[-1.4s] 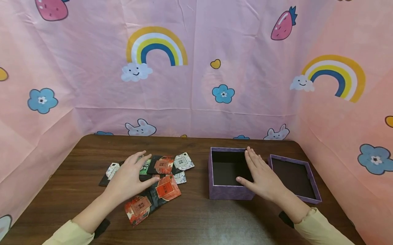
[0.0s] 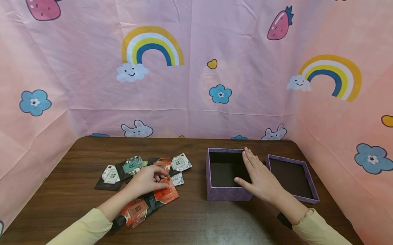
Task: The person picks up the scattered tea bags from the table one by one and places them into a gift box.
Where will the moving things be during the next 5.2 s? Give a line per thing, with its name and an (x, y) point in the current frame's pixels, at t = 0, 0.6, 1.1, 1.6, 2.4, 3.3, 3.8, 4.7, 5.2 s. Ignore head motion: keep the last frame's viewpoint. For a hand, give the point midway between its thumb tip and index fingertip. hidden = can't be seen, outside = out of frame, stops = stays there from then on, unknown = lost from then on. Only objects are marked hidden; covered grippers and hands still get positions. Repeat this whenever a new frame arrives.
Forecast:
bright orange and black tea bag: (163, 193) (164, 197) (163, 197) (166, 187) (198, 153) (229, 164) (228, 172) (227, 174) (224, 176)
left hand: (163, 181) (162, 186) (161, 182) (160, 175) (183, 144) (217, 153) (220, 160) stops

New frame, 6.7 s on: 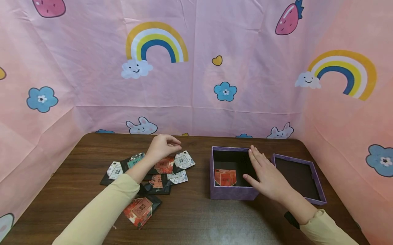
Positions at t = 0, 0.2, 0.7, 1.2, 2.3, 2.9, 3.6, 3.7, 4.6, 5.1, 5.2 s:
red-brown and black tea bag: (163, 165) (163, 165) (163, 165) (163, 165) (160, 167) (155, 165) (174, 145) (179, 143) (225, 153) (232, 164) (232, 165)
left hand: (174, 146) (168, 146) (161, 148) (164, 156) (163, 156) (155, 150) (160, 134) (165, 131) (210, 140) (222, 151) (222, 152)

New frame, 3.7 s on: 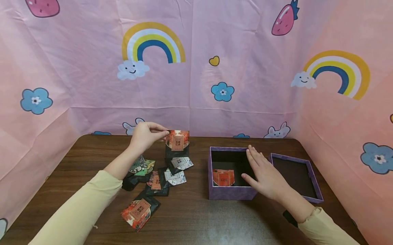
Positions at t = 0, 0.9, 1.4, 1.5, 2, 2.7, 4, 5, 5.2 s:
red-brown and black tea bag: (177, 144) (223, 153) (230, 164) (231, 165) (229, 170) (226, 172) (220, 174) stops
left hand: (162, 132) (208, 140) (220, 151) (221, 153) (222, 158) (221, 158) (200, 144) (174, 148) (176, 151)

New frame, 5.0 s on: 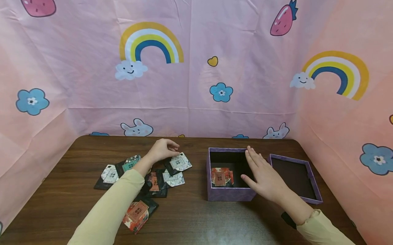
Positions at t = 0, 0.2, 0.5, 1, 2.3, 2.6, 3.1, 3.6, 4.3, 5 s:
white floral and black tea bag: (179, 164) (179, 164) (179, 164) (180, 163) (173, 153) (180, 148) (204, 145) (223, 159) (225, 171) (224, 173)
left hand: (173, 151) (175, 153) (177, 157) (178, 159) (165, 140) (170, 134) (193, 130) (214, 144) (220, 158) (218, 160)

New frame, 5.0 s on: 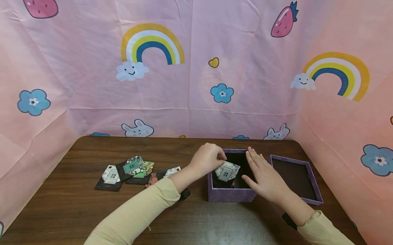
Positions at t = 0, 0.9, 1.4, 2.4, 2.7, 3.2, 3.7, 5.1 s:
white floral and black tea bag: (225, 174) (223, 182) stops
white and blue floral tea bag: (172, 172) (172, 172) (172, 172) (172, 172) (172, 172) (174, 180) (172, 181) (180, 154)
left hand: (219, 160) (200, 151) (177, 155) (171, 170) (173, 173) (172, 174) (170, 172) (167, 143)

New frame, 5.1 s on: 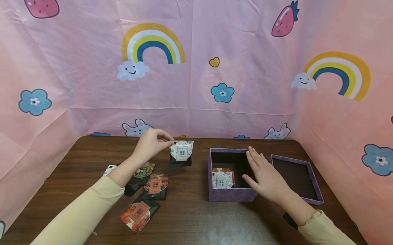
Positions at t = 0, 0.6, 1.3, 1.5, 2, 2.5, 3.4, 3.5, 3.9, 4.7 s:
white and blue floral tea bag: (181, 153) (207, 145) (227, 163) (227, 168) (225, 172) (224, 173) (224, 180) stops
left hand: (167, 143) (192, 133) (215, 151) (216, 156) (216, 160) (213, 160) (185, 147) (180, 147) (156, 147) (133, 149)

